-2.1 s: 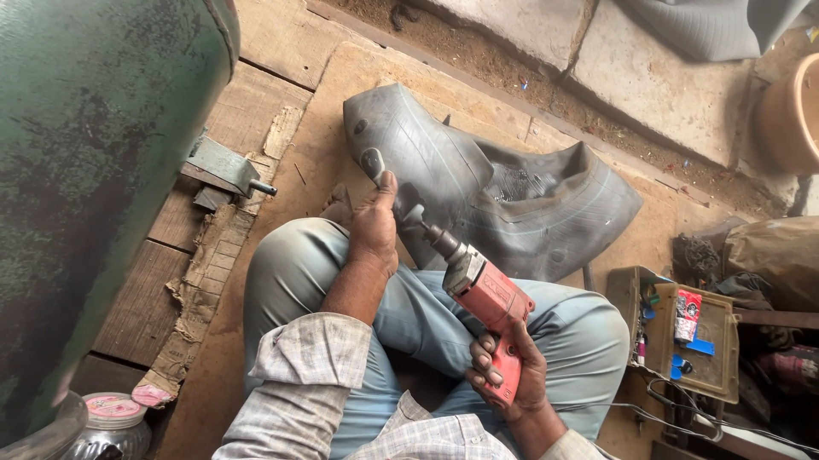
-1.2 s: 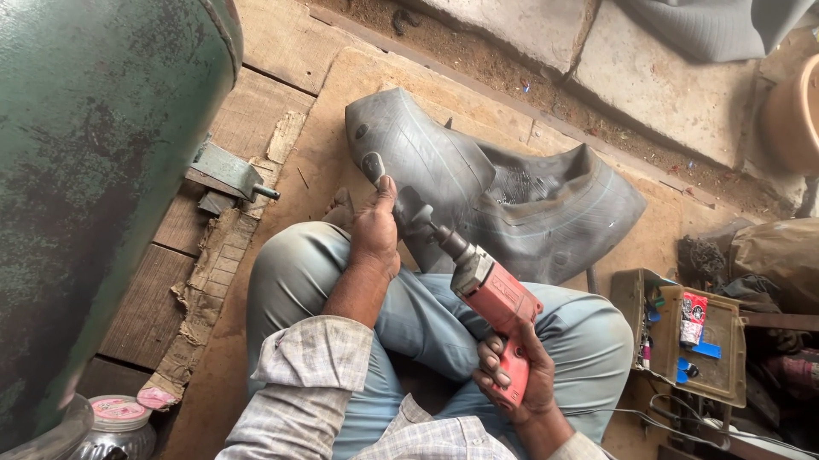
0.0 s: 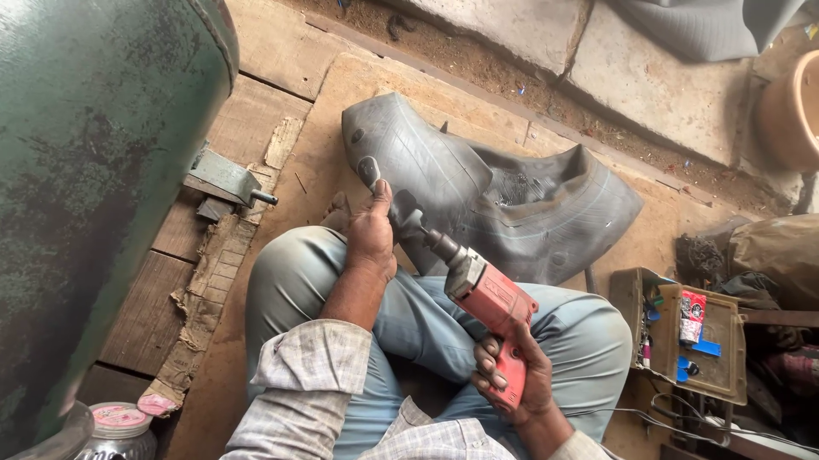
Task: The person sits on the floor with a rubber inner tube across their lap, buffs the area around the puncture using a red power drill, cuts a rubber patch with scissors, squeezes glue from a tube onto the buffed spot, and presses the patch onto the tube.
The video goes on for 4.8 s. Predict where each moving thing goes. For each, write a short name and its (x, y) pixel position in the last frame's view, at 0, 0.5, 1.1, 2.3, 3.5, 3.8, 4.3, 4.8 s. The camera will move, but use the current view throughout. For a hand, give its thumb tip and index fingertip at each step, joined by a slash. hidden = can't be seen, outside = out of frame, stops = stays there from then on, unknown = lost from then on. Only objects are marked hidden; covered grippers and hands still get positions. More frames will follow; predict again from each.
red power drill: (490, 295) (493, 281) (486, 288) (485, 287) (480, 272) (483, 278) (484, 281) (492, 289)
right hand: (526, 322)/(496, 349) (532, 312)/(499, 335) (524, 317)/(493, 343) (523, 315)/(490, 341) (516, 301)/(483, 326) (519, 307)/(487, 333) (521, 311)/(489, 336) (530, 319)/(497, 343)

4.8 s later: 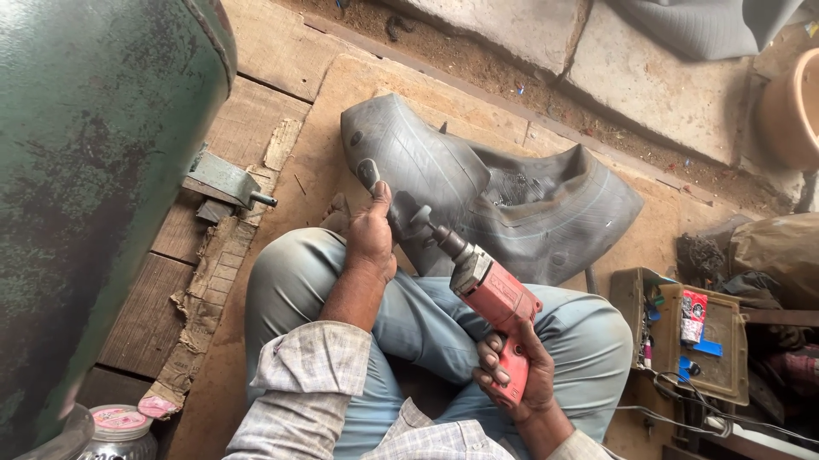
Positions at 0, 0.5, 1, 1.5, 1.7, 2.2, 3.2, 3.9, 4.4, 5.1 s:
red power drill: (494, 291) (499, 298) (500, 301) (489, 277) (489, 274) (489, 280) (495, 297) (492, 273) (564, 276) (594, 253)
grey rubber inner tube: (486, 212) (489, 212) (491, 217) (490, 216) (492, 215) (492, 217) (484, 209) (499, 204) (503, 200) (502, 134)
left hand: (377, 182)/(395, 184) (382, 183)/(397, 185) (383, 185)/(399, 190) (385, 184)/(411, 192) (386, 185)/(412, 193) (389, 186)/(412, 194) (381, 181)/(402, 192) (387, 183)/(405, 190) (389, 177)/(401, 177) (386, 130)/(440, 144)
right hand: (532, 320)/(499, 345) (537, 327)/(505, 352) (537, 329)/(506, 355) (524, 306)/(491, 330) (526, 303)/(493, 327) (524, 311)/(488, 333) (533, 325)/(499, 350) (523, 299)/(491, 321) (596, 313)/(560, 324) (598, 294)/(595, 295)

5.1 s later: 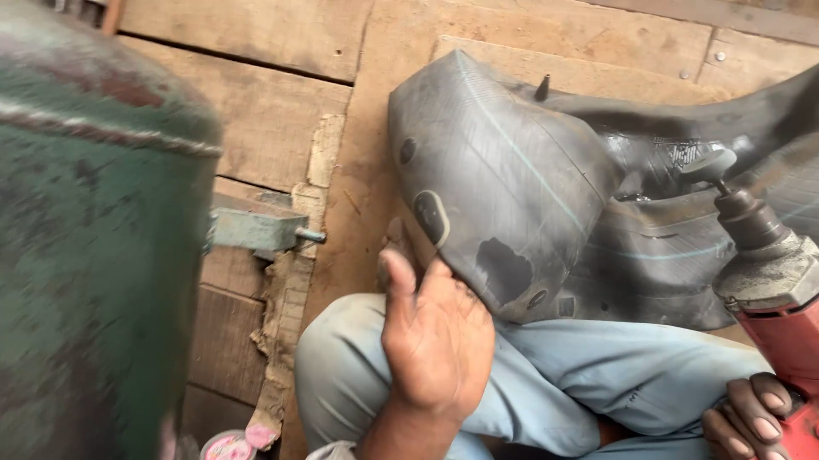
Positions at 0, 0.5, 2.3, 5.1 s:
red power drill: (783, 319) (794, 314) outside outside
grey rubber inner tube: (601, 217) (618, 215) (541, 216) (590, 242)
left hand: (380, 257)/(486, 216) (445, 256)/(459, 245) (380, 187)/(403, 161) unknown
right hand: (779, 390)/(773, 405) outside/(772, 408) outside outside

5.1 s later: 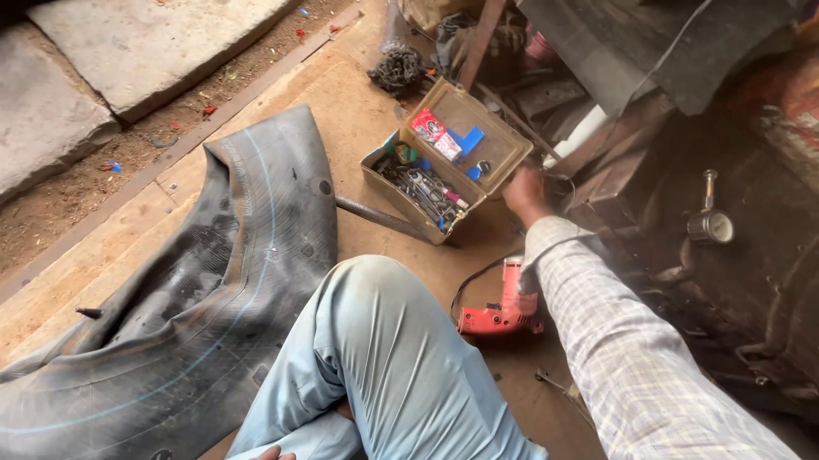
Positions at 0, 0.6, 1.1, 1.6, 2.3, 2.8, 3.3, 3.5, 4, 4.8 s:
large metal scissors: hidden (557, 132) (510, 146) outside outside (229, 452) (223, 458) outside outside (242, 442)
right hand: (508, 176)/(513, 166) (552, 139)/(547, 147) (509, 143)/(507, 128) outside outside outside/(281, 458) outside/(251, 443) outside/(249, 447) outside/(258, 456) (287, 453)/(261, 415)

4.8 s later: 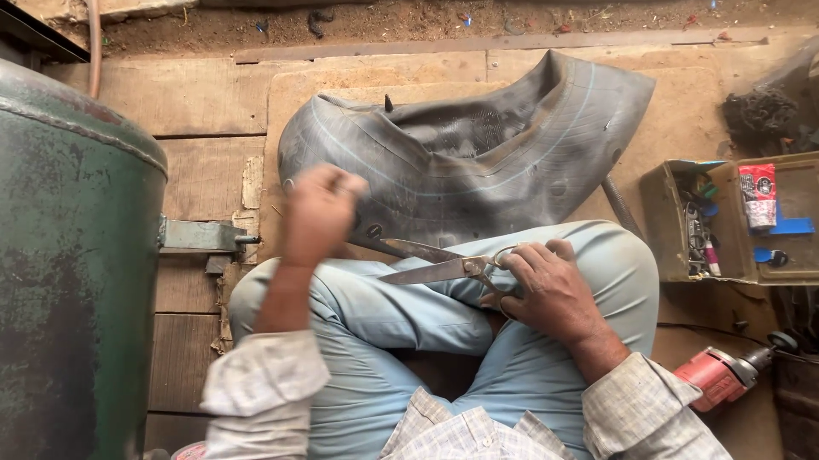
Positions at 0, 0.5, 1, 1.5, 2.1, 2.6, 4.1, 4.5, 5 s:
large metal scissors: (468, 266) (489, 243) (514, 235) (477, 235) (493, 236) (470, 304) (449, 299) stops
small blue rubber patch: hidden (250, 201) (385, 252) (425, 269) (448, 275) (413, 254) (425, 263) stops
left hand: (360, 181)/(349, 191) (245, 170)/(254, 167) (383, 242)/(381, 207) (419, 273)/(414, 220) (441, 275)/(444, 269) (403, 254)/(411, 257) (418, 259)/(425, 267) (419, 260)/(423, 268) (424, 263)/(424, 270)
right hand: (487, 302)/(501, 262) (487, 292)/(508, 252) (489, 283)/(507, 271) (439, 283)/(448, 273) (454, 280)/(464, 273) (445, 343)/(451, 327) (438, 340)/(452, 345) stops

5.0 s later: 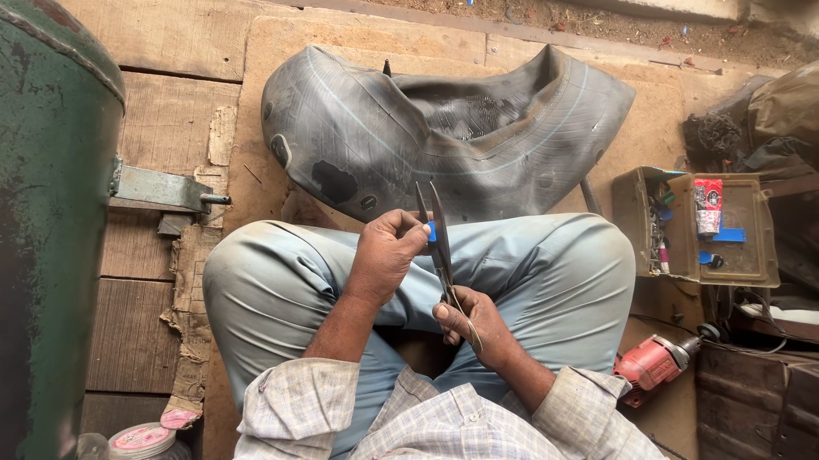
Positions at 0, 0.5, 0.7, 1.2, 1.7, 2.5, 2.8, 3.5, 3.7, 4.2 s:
large metal scissors: (443, 268) (442, 270) (442, 270) (442, 269) (441, 268) (439, 264) (438, 262) (543, 251) (620, 235) (655, 222)
left hand: (428, 227)/(427, 234) (428, 227)/(426, 234) (427, 226)/(426, 233) (431, 228)/(430, 235) (432, 228)/(430, 236) (433, 233)/(429, 239) (432, 232)/(430, 237) (410, 223)/(416, 227) (427, 227)/(428, 230) (498, 224)/(492, 224)
right hand: (436, 307)/(442, 316) (436, 306)/(443, 318) (434, 307)/(443, 318) (433, 308)/(439, 315) (431, 306)/(441, 317) (434, 300)/(441, 311) (431, 300)/(442, 314) (537, 285)/(522, 290) (599, 267)/(584, 272) (636, 247)/(616, 253)

